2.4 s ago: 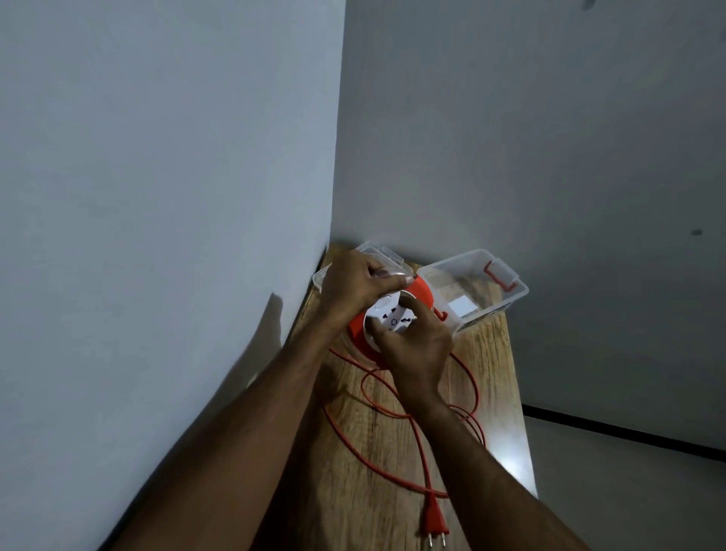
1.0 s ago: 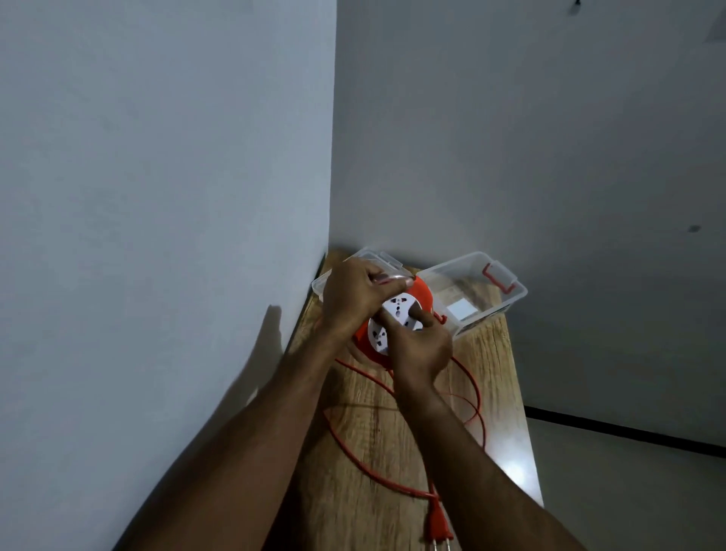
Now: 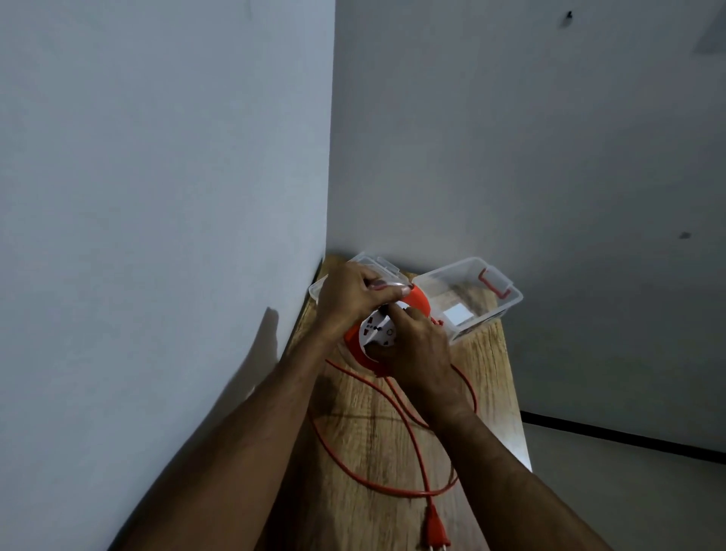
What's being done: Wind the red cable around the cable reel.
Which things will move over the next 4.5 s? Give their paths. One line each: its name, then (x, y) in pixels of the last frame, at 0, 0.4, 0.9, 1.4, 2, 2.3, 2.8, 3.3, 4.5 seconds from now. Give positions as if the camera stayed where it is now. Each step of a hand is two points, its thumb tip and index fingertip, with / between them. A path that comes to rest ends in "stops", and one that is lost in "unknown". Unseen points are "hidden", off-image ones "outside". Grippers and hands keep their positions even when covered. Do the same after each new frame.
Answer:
red and white cable reel with cord: (386, 327) (400, 328) (391, 318) (389, 323) (392, 325) (392, 321) (394, 319) (398, 321) (400, 321)
left hand: (406, 284)/(390, 291) (425, 289)/(402, 285) (405, 273)/(386, 284) (410, 281)/(393, 285) (413, 282)/(395, 281) (405, 276)/(387, 288) (413, 277)/(393, 282) (417, 277)/(397, 278) (422, 279)/(399, 277)
right hand: (366, 342)/(383, 305) (408, 297)/(401, 331) (382, 342)/(397, 310) (364, 335)/(394, 305) (398, 306)/(399, 332) (379, 332)/(403, 311) (373, 327)/(395, 300) (398, 302)/(397, 324) (404, 297)/(404, 317)

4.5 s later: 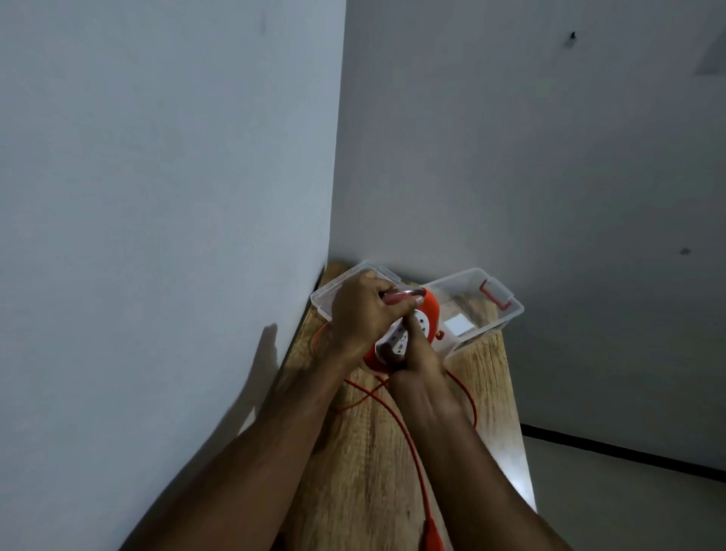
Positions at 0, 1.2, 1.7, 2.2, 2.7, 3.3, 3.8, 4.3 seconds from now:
red and white cable reel with cord: (402, 332) (405, 325) (406, 322) (405, 324) (409, 329) (404, 320) stops
left hand: (424, 290)/(402, 288) (417, 282)/(400, 281) (410, 281)/(393, 290) (426, 284)/(405, 288) (432, 291)/(408, 285) (415, 273)/(396, 287) (420, 278)/(398, 283) (427, 280)/(405, 282)
right hand: (406, 308)/(406, 327) (386, 309)/(414, 318) (410, 325)/(414, 333) (378, 329)/(415, 308) (420, 298)/(408, 330) (388, 343)/(414, 317) (383, 321)/(429, 300) (387, 320)/(416, 304)

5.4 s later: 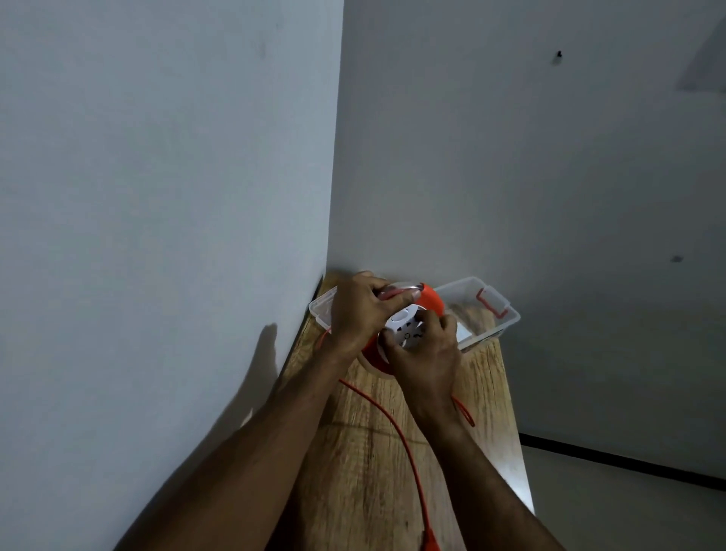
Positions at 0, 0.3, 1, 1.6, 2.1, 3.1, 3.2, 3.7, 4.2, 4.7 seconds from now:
right hand: (382, 329)/(412, 313) (395, 304)/(417, 327) (397, 334)/(423, 311) (399, 317)/(419, 327) (414, 332)/(421, 334) (417, 312)/(402, 328) (411, 313)/(402, 328) (385, 324)/(417, 307) (400, 313)/(422, 326) (413, 322)/(419, 329)

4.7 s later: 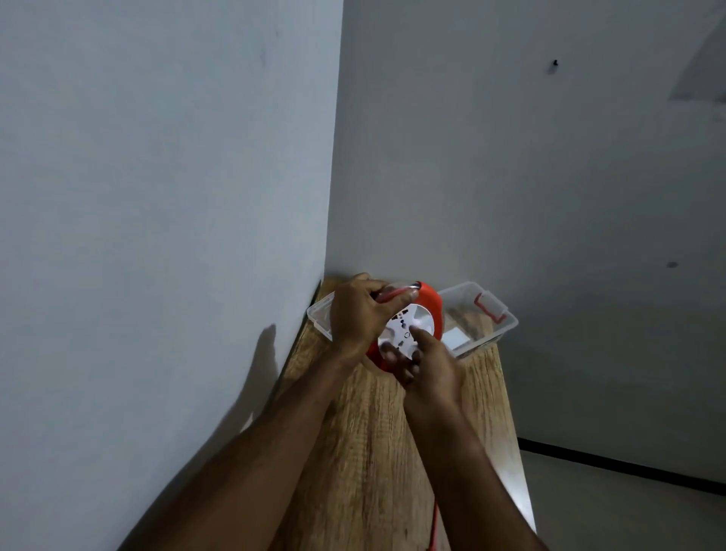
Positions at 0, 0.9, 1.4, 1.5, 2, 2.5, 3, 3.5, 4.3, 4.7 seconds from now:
left hand: (413, 286)/(393, 289) (427, 297)/(403, 288) (406, 280)/(388, 286) (408, 281)/(390, 286) (418, 285)/(396, 281) (419, 288)/(399, 292) (412, 283)/(393, 285) (419, 285)/(397, 284) (430, 292)/(405, 285) (428, 288)/(404, 281)
right hand: (411, 329)/(418, 336) (416, 313)/(405, 336) (406, 327)/(425, 320) (388, 328)/(419, 309) (388, 321)/(418, 310) (410, 318)/(416, 334) (381, 338)/(416, 304) (380, 329)/(411, 307) (412, 314)/(424, 331) (416, 298)/(409, 316)

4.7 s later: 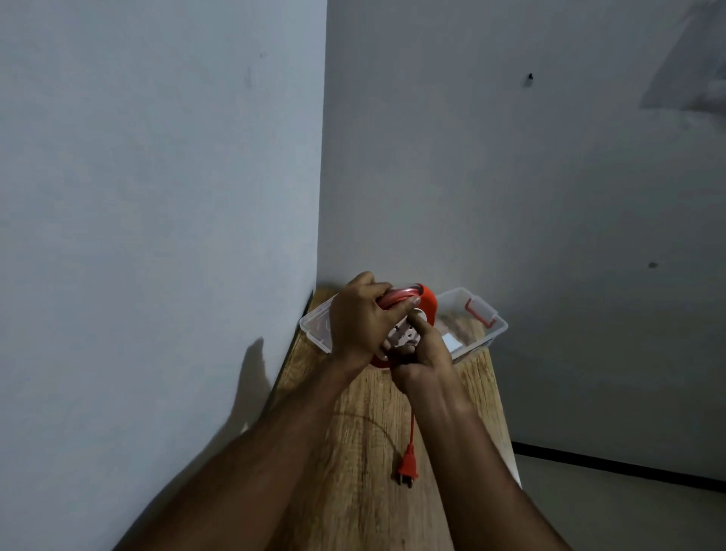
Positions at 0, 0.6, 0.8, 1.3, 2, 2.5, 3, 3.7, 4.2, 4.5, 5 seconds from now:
red and white cable reel with cord: (404, 328) (401, 324) (405, 323) (408, 328) (407, 316) (408, 324) (410, 327) (408, 319) (372, 345) (342, 391) (315, 449)
left hand: (417, 296)/(393, 290) (423, 284)/(401, 284) (425, 283)/(401, 282) (422, 286)/(398, 283) (417, 276)/(395, 274) (435, 293)/(412, 282) (427, 287)/(402, 284) (400, 273)/(387, 288) (350, 307)/(345, 332) (312, 358)/(309, 367) (286, 423)/(278, 427)
right hand: (405, 306)/(400, 324) (378, 329)/(409, 307) (381, 325)/(410, 308) (396, 317)/(423, 320) (421, 320)/(432, 321) (388, 321)/(419, 307) (403, 314)/(424, 321) (447, 319)/(457, 316) (404, 342)/(410, 332) (370, 379)/(376, 368) (342, 431)/(353, 416)

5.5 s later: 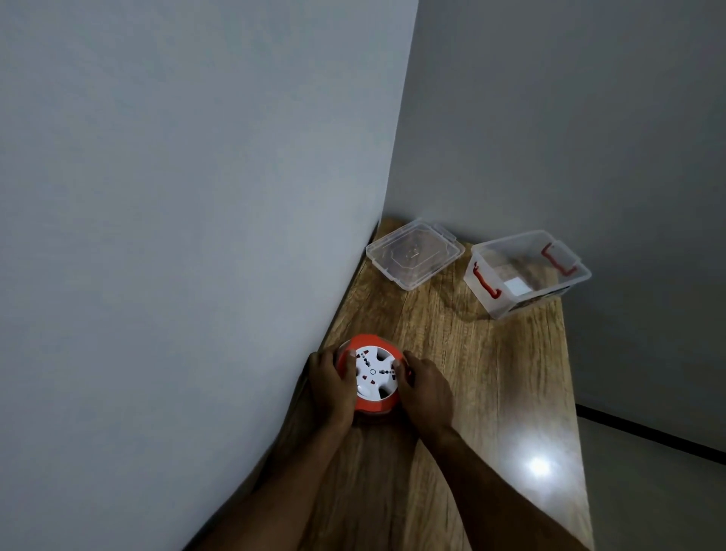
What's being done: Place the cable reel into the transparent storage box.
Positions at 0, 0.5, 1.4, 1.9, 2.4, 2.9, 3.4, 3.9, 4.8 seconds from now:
transparent storage box with red handles: (525, 273) (525, 273) (525, 273) (525, 273) (526, 269) (519, 270) (527, 287) (523, 337) (527, 352)
left hand: (351, 351)/(342, 350) (350, 357)/(341, 354) (414, 306)/(396, 303) (479, 275)/(455, 263) (496, 260)/(476, 262) (499, 271)/(470, 258) (489, 283)/(482, 260) (472, 326)/(476, 309) (420, 314)/(395, 300)
right hand: (398, 362)/(402, 355) (397, 365)/(402, 358) (500, 347)/(484, 347) (579, 291)/(561, 299) (586, 259)/(586, 261) (568, 265)/(579, 261) (587, 305)/(602, 298) (586, 368)/(603, 361) (503, 346)/(524, 322)

